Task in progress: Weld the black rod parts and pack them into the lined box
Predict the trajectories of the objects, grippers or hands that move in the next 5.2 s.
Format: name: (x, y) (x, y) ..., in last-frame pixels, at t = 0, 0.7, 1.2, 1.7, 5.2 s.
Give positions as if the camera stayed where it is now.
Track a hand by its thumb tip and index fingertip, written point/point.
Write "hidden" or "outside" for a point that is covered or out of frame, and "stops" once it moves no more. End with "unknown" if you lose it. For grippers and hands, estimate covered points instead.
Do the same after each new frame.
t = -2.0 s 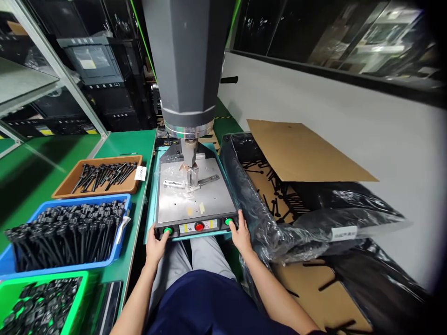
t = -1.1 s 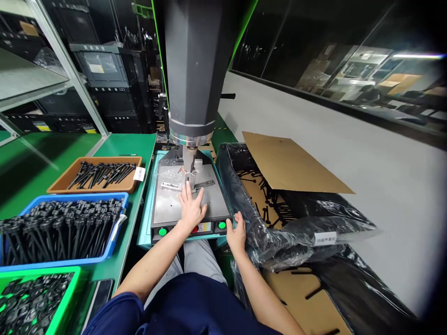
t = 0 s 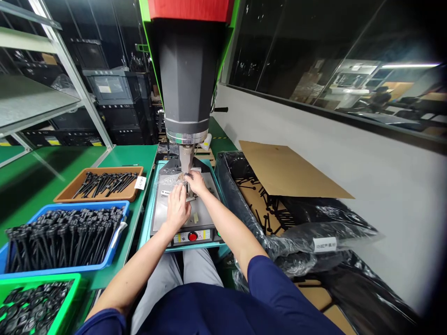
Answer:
black plastic rod with round head: (188, 183) (204, 206) (185, 214) (156, 233) hidden
left hand: (187, 202)/(185, 184) (189, 213)/(192, 208) (188, 229)/(185, 235) (152, 239)/(156, 240) (163, 246)/(166, 239)
right hand: (186, 177)/(185, 173) (200, 203)/(206, 199) (183, 216)/(186, 206) (146, 240)/(151, 232) unknown

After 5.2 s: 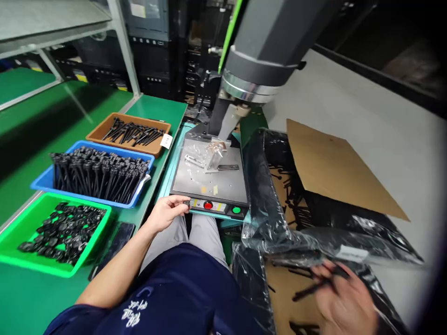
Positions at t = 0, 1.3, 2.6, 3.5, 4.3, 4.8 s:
black plastic rod with round head: hidden (208, 222) (220, 167) (219, 151) stops
small black plastic cap: (186, 203) (205, 196) hidden hidden hidden hidden
left hand: (188, 207)/(190, 201) (203, 199)/(207, 191) (219, 166)/(226, 149) (215, 158)/(225, 141) (216, 160)/(227, 144) (219, 165)/(225, 160)

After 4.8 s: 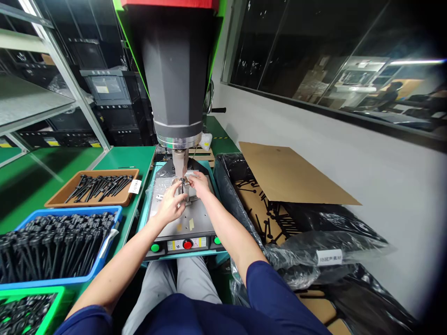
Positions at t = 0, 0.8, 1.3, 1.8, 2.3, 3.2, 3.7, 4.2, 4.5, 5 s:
black plastic rod with round head: (183, 185) (183, 186) (182, 190) (182, 190) (182, 190) (182, 190) (182, 190) (182, 190) (182, 188) (187, 196)
left hand: (183, 202)/(188, 196) (184, 197)/(185, 186) (182, 196)/(185, 187) (160, 222)/(159, 213) (153, 245)/(147, 231) (170, 228)/(169, 218) (187, 210)/(184, 192) (179, 209)/(179, 192) (177, 202)/(176, 185) (179, 204)/(181, 191)
right hand: (188, 176)/(193, 172) (189, 179)/(192, 177) (195, 178)/(196, 179) (214, 209)/(216, 203) (220, 240)/(225, 225) (220, 238)/(226, 226) (210, 220)/(210, 213) (188, 194)/(186, 190) (181, 183)/(183, 178) (183, 193)/(186, 188)

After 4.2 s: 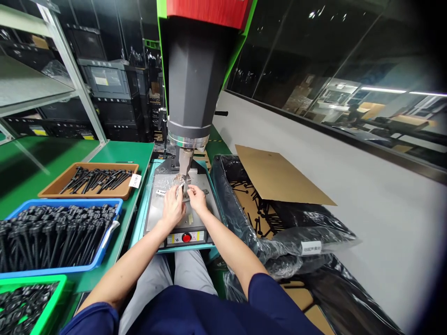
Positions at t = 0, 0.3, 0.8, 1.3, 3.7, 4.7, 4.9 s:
black plastic rod with round head: (184, 187) (184, 183) (190, 191) (186, 205) hidden hidden hidden
small black plastic cap: hidden hidden hidden hidden hidden (130, 249) (155, 238)
left hand: (182, 203)/(183, 186) (180, 196)/(180, 179) (181, 198)/(184, 185) (187, 213)/(186, 212) outside (130, 252)/(125, 252) (155, 243)/(152, 238)
right hand: (189, 190)/(188, 186) (184, 179)/(185, 174) (187, 187)/(189, 183) (185, 203)/(189, 199) unknown

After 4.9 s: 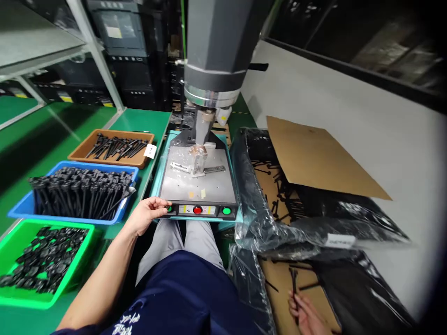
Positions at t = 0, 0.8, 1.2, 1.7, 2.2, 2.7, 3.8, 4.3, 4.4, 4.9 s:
black plastic rod with round head: hidden (201, 224) (201, 224) (200, 224) (207, 234) (218, 179) (207, 159) stops
small black plastic cap: (169, 207) (192, 215) (193, 213) (193, 214) (202, 213) hidden hidden hidden hidden hidden
left hand: (169, 211)/(166, 206) (191, 220)/(189, 211) (190, 216)/(190, 209) (190, 218)/(191, 210) (201, 216)/(203, 211) (204, 188)/(210, 173) (198, 172)/(205, 157) (198, 167)/(203, 151) (198, 168)/(202, 152) (202, 169)/(209, 155)

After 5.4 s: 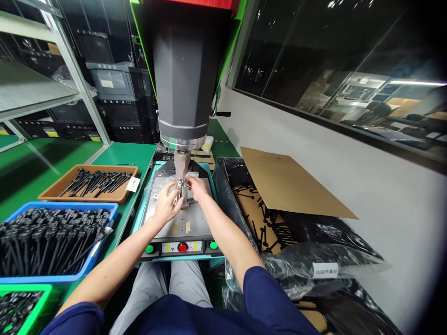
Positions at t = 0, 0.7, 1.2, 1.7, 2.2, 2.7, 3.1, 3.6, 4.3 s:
left hand: (181, 199)/(182, 193) (162, 218)/(161, 213) (148, 245)/(139, 232) (146, 244)/(140, 232) (150, 237)/(146, 227) (191, 212)/(191, 194) (184, 211)/(181, 192) (179, 205)/(178, 187) (180, 205)/(179, 189)
right hand: (186, 176)/(187, 179) (208, 191)/(206, 195) (214, 243)/(220, 229) (214, 244)/(221, 229) (215, 243)/(220, 229) (216, 240)/(219, 230) (200, 214)/(198, 209) (183, 185)/(181, 179) (184, 188)/(186, 184)

